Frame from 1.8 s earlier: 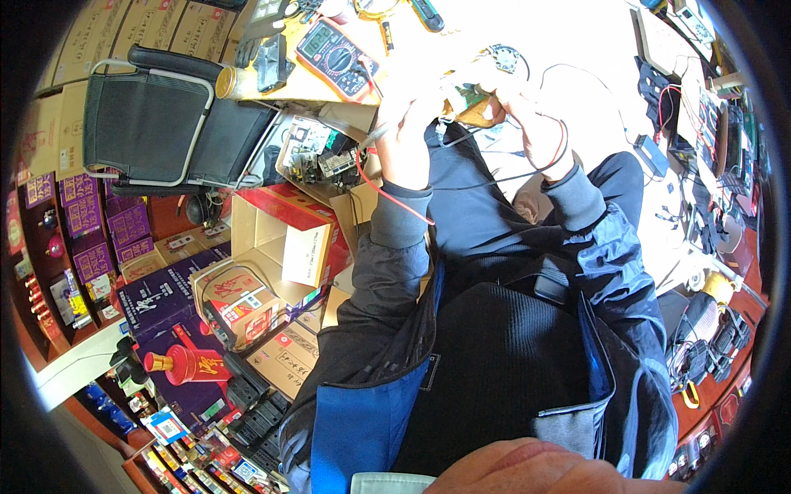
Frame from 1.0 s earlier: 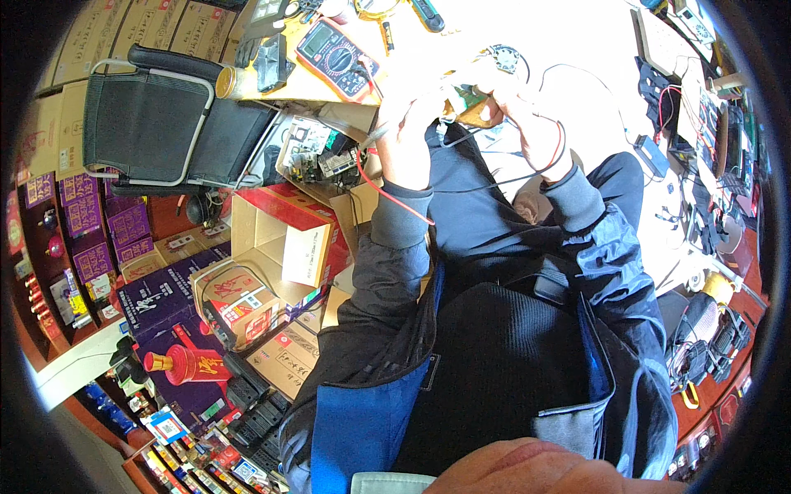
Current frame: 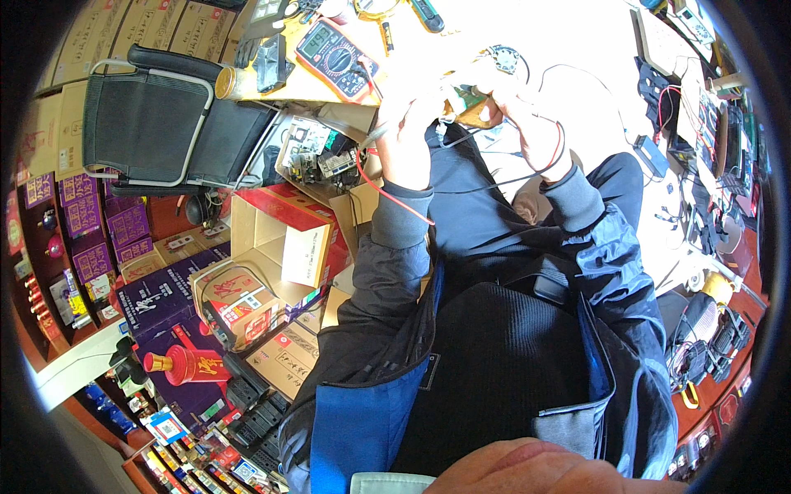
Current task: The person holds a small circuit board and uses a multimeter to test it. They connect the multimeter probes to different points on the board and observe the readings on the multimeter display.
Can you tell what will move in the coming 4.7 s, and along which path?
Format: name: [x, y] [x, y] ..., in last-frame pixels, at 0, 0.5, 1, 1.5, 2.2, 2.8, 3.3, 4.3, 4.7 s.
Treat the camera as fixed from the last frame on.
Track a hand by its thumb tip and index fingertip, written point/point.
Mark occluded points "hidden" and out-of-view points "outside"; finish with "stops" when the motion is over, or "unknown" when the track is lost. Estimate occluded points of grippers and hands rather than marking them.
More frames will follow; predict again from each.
small green circuit board: [470, 94] [470, 94] [470, 94] [470, 94] [470, 94] [470, 94] [470, 94] [476, 77] [480, 80]
red multimeter probe: [418, 96] [418, 96] [418, 96] [417, 95] [418, 96] [411, 101] [410, 101] [406, 83] [407, 91]
black multimeter probe: [502, 96] [504, 96] [503, 97] [502, 96] [504, 97] [515, 92] [514, 94] [515, 56] [497, 51]
right hand: [507, 103]/[486, 101] [507, 108]/[489, 102] [508, 102]/[487, 102] [505, 108]/[489, 106] [508, 103]/[489, 106] [518, 102]/[504, 97] [515, 102]/[502, 102] [499, 97]/[504, 51] [497, 101]/[491, 56]

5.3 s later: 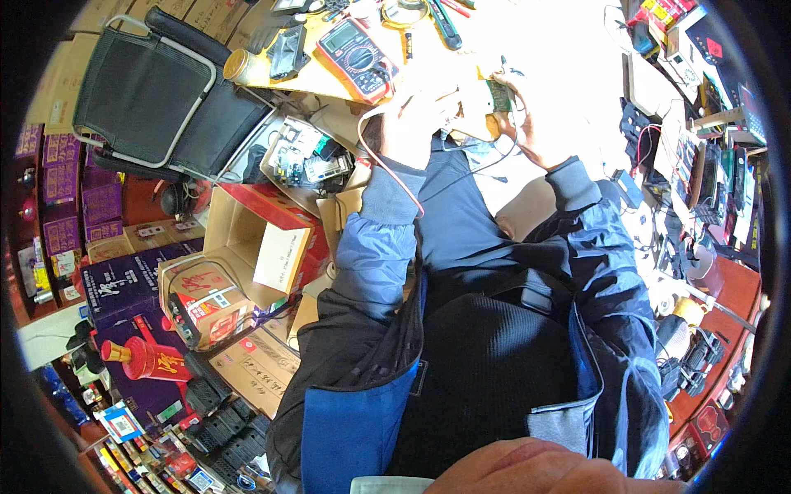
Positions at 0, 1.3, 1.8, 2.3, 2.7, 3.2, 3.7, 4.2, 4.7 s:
red multimeter probe: [418, 96] [413, 102] [415, 107] [420, 112] [422, 118] [424, 119] [424, 118] [423, 129] [428, 128]
left hand: [409, 91]/[434, 77] [434, 105]/[441, 98] [432, 113]/[437, 101] [436, 120]/[443, 106] [437, 121]/[447, 106] [437, 121]/[445, 107] [436, 116]/[441, 103] [444, 127]/[448, 123] [446, 130]/[454, 126]

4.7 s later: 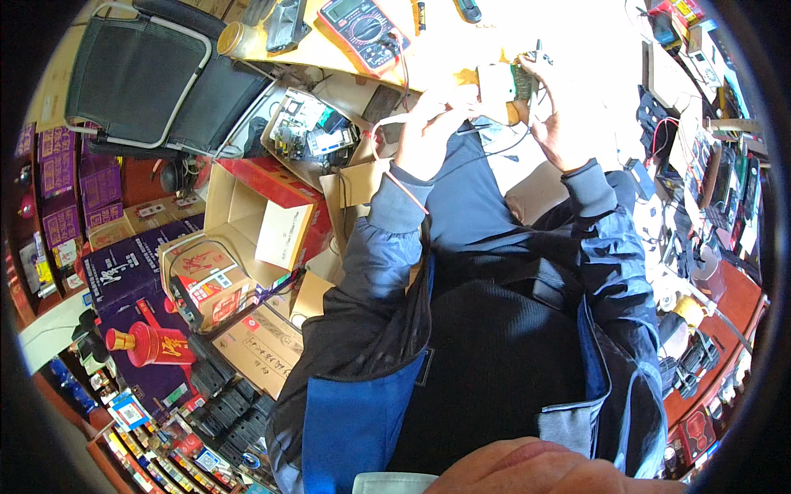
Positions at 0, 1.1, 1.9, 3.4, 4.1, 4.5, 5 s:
black multimeter probe: [540, 57] [532, 93] stops
left hand: [462, 112]/[471, 108] [465, 93]/[465, 78] stops
right hand: [526, 105]/[529, 67] [544, 110]/[529, 96] [533, 116]/[521, 97] stops

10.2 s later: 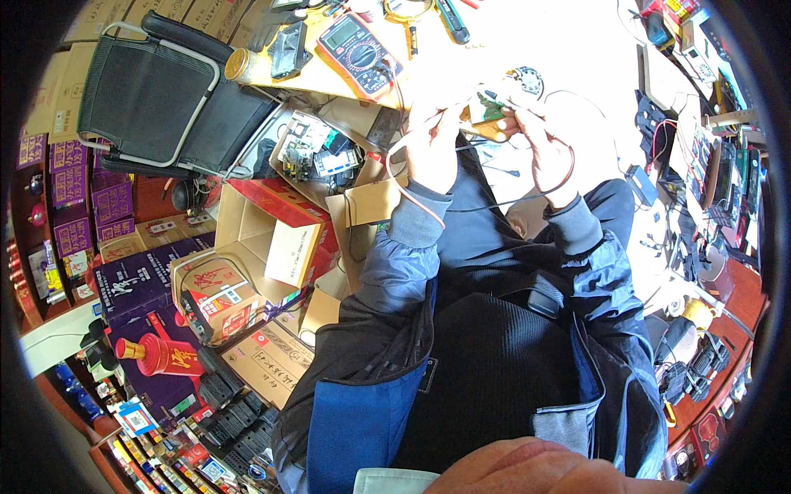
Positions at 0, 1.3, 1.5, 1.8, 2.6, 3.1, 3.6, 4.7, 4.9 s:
right hand: [526, 123]/[509, 111] [524, 131]/[510, 120] [527, 130]/[511, 119] [526, 130]/[510, 120] [523, 139]/[512, 113] [525, 127]/[510, 116] [523, 133]/[510, 113] stops

